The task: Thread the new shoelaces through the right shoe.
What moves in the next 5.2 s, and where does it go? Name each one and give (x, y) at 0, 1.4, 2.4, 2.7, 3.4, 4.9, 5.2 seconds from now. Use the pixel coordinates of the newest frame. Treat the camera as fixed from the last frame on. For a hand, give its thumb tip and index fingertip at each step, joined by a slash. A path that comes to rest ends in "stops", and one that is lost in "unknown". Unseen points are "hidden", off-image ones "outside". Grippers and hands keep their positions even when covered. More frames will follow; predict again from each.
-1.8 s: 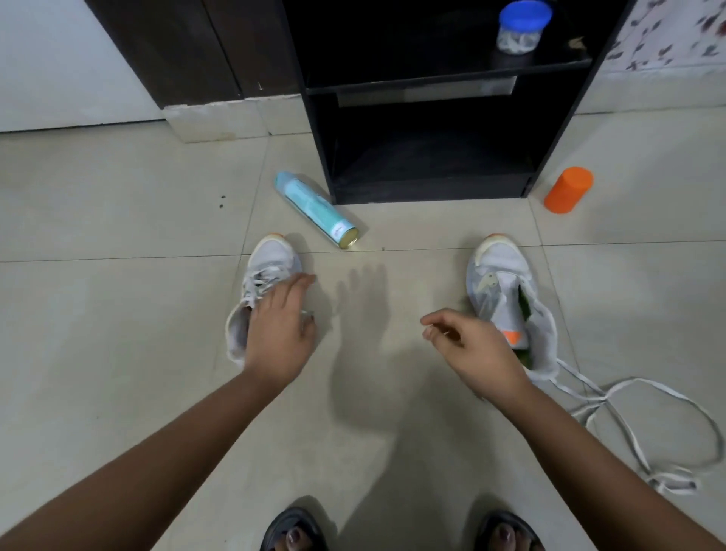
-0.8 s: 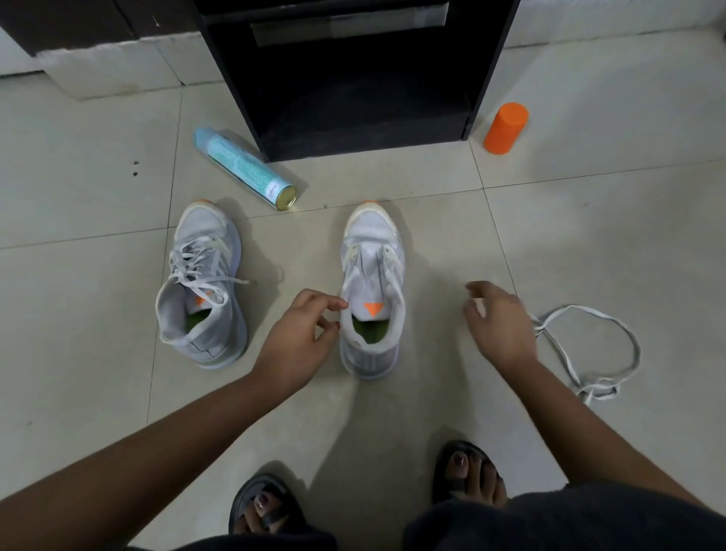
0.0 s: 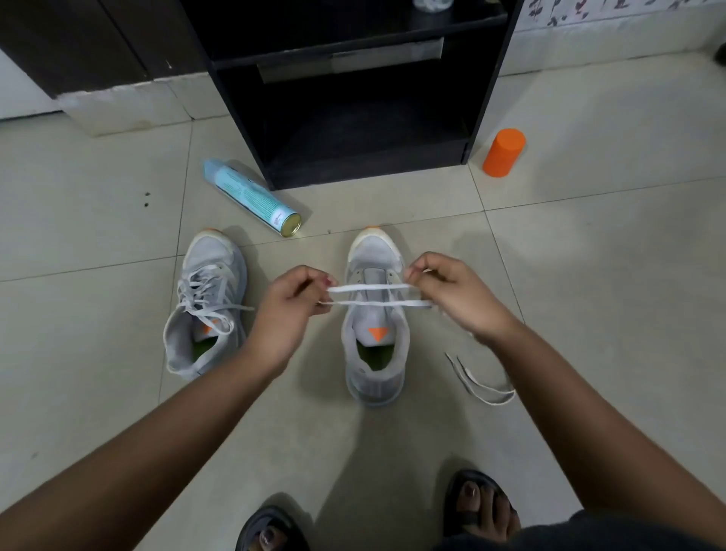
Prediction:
white shoelace: (380, 295) (400, 289) (371, 288) (372, 295) (364, 289) (473, 259) (471, 274)
left hand: (318, 280)/(330, 286) (385, 295)/(392, 286) (368, 286)/(378, 286) (377, 294)/(386, 295) (364, 275)/(368, 297) (383, 250)/(382, 222) (364, 315)/(358, 271)
right hand: (409, 272)/(409, 285) (404, 291)/(401, 314) (383, 291)/(386, 280) (382, 298)/(379, 283) (389, 269)/(373, 269) (505, 259)/(502, 256) (428, 291)/(415, 283)

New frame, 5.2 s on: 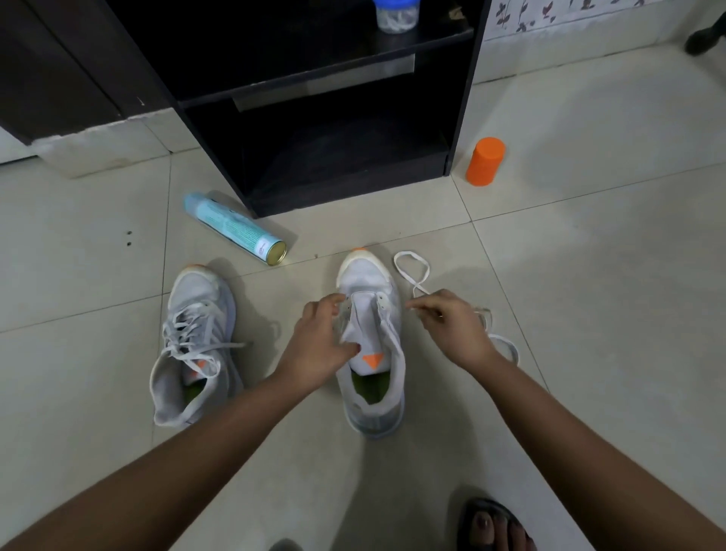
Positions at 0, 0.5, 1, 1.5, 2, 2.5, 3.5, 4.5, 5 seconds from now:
white sneaker without full lacing: (370, 343) (357, 361) (356, 361) (353, 359) (352, 358) (353, 361) (346, 358) (349, 363) (350, 363)
white shoelace: (459, 298) (461, 315) (457, 313) (454, 309) (452, 309) (443, 306) (419, 313) (420, 313) (396, 312)
left hand: (355, 344)/(346, 298) (349, 340)/(351, 317) (354, 326)/(355, 325) (354, 322)/(351, 324) (353, 322)/(354, 325) (349, 340)/(343, 345) (323, 320)/(328, 316) (322, 327)/(326, 326) (324, 353)/(323, 347)
right hand: (420, 312)/(406, 305) (379, 321)/(385, 289) (372, 316)/(375, 291) (376, 304)/(376, 297) (366, 309)/(367, 300) (357, 302)/(358, 301) (343, 300)/(324, 309) (342, 325)/(345, 324) (351, 358)/(355, 326)

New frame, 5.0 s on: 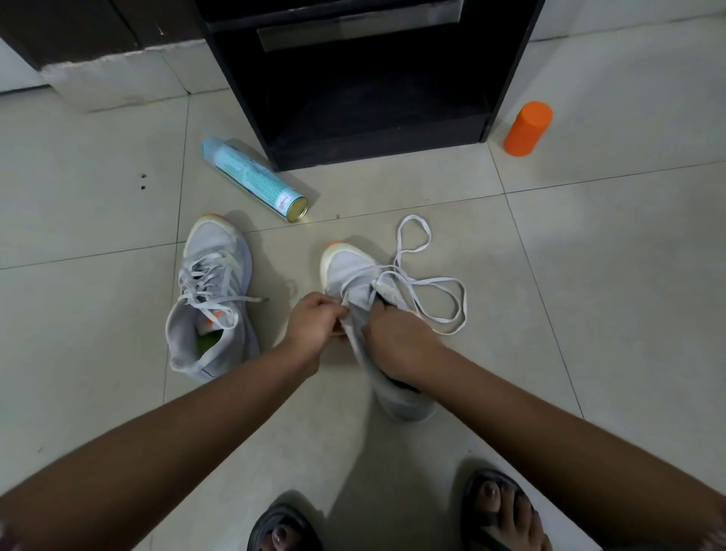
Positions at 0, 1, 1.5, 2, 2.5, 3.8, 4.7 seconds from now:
white sneaker without full lacing: (370, 326) (394, 336) (395, 341) (384, 328) (383, 323) (408, 337) (396, 331)
white shoelace: (417, 281) (383, 275) (361, 259) (370, 283) (370, 283) (433, 312) (377, 289)
left hand: (343, 314)/(344, 308) (354, 294)/(347, 275) (361, 197)/(381, 180) (292, 245)/(301, 248) (331, 336)/(336, 317) (316, 331)/(362, 278) (327, 309)/(349, 274)
right hand: (372, 321)/(377, 290) (449, 277)/(478, 284) (434, 324)/(431, 296) (401, 375)/(399, 343) (388, 329)/(398, 279) (447, 301)/(481, 310) (388, 331)/(399, 308)

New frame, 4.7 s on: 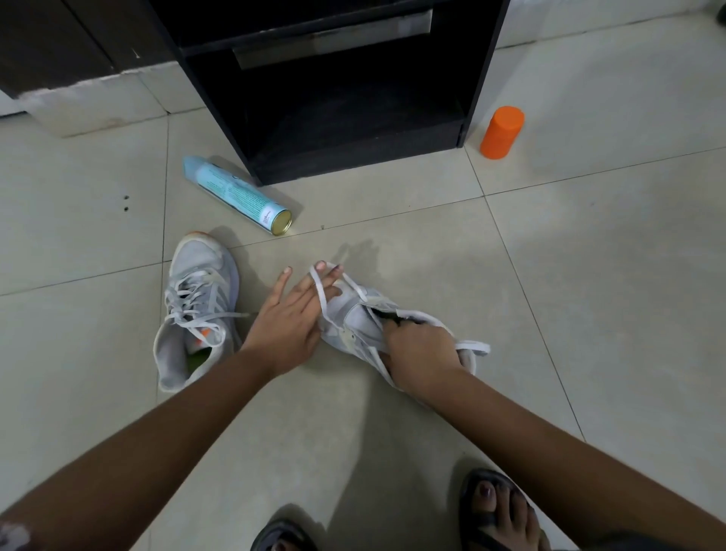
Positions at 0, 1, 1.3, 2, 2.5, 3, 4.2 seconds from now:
white sneaker without full lacing: (383, 339) (377, 351) (377, 353) (371, 346) (368, 337) stops
white shoelace: (363, 298) (402, 362) (408, 395) (403, 335) (392, 314) outside hidden
left hand: (314, 321)/(335, 284) (335, 333)/(341, 287) (336, 326)/(345, 281) (354, 341)/(359, 321) (376, 249)/(362, 280) unknown
right hand: (376, 339)/(386, 315) (384, 344)/(374, 374) (384, 384)/(380, 402) (391, 296)/(394, 329) (432, 222)/(424, 216) unknown

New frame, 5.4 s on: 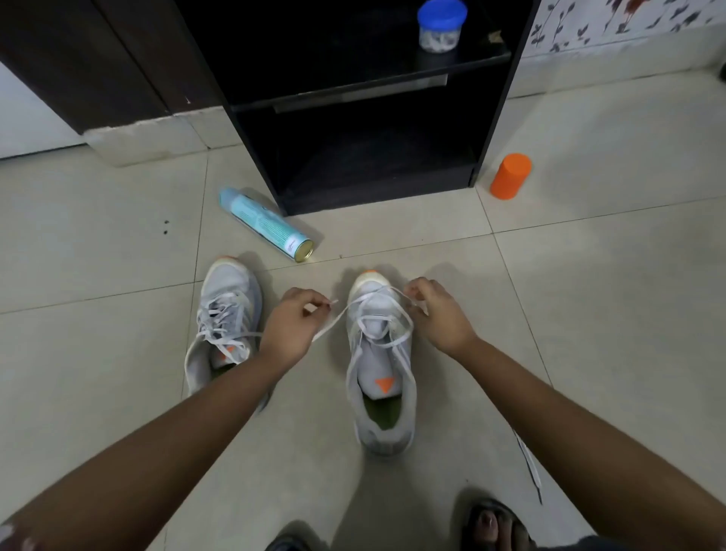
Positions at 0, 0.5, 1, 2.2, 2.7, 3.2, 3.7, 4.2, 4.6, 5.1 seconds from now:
white shoelace: (383, 316) (401, 320) (410, 359) (385, 380) (387, 377) (388, 378) (398, 329) (390, 337) (395, 334) (393, 326)
left hand: (327, 308)/(330, 309) (330, 295)/(332, 300) (350, 305)/(353, 304) (379, 329)/(374, 337) (380, 335)/(374, 341) (385, 332)/(379, 341) (358, 335)/(341, 318) (364, 352)/(367, 328) (352, 344)/(339, 343) (354, 335)/(346, 335)
right hand: (410, 305)/(406, 294) (434, 309)/(440, 312) (396, 316)/(414, 332) (400, 341)/(392, 327) (400, 338)/(391, 324) (399, 329)/(393, 337) (487, 289)/(493, 290) (407, 322)/(407, 332) (482, 297)/(480, 299) (473, 311)/(474, 315)

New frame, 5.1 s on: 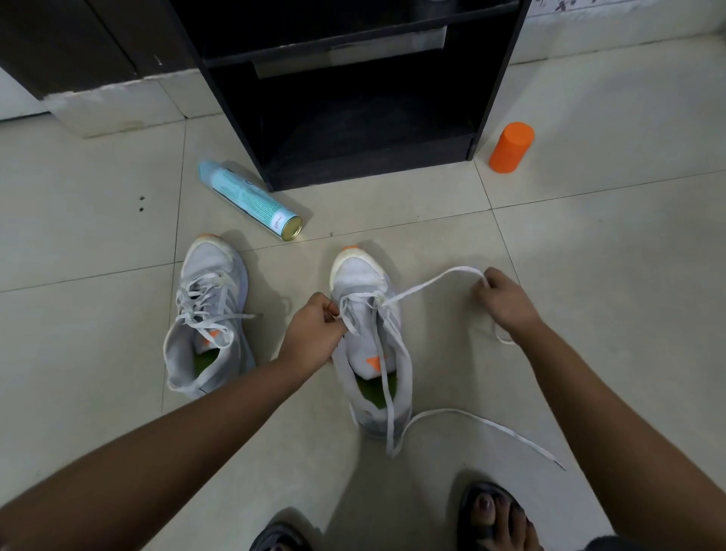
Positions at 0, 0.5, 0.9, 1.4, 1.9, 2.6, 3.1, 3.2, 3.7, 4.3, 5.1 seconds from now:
white shoelace: (388, 307) (384, 309) (381, 312) (389, 305) (414, 324) (402, 336) (384, 320) (382, 320) (386, 323) (379, 324) (361, 304)
left hand: (347, 317)/(338, 317) (346, 309)/(341, 302) (347, 309)/(343, 302) (342, 306)/(342, 301) (370, 317)/(368, 320) (361, 321)/(346, 308) (337, 318)/(346, 308) (339, 318)/(347, 309) (334, 305)/(346, 307) (328, 307)/(336, 312) (252, 259)/(253, 249)
right hand: (472, 290)/(472, 294) (413, 292)/(418, 295) (402, 301)/(401, 290) (433, 285)/(439, 286) (503, 399)/(520, 395) (426, 361)/(419, 350) (367, 305)/(366, 303) (364, 306)/(363, 305) (356, 303)/(355, 308) (359, 284)/(343, 281) (380, 330)/(389, 310)

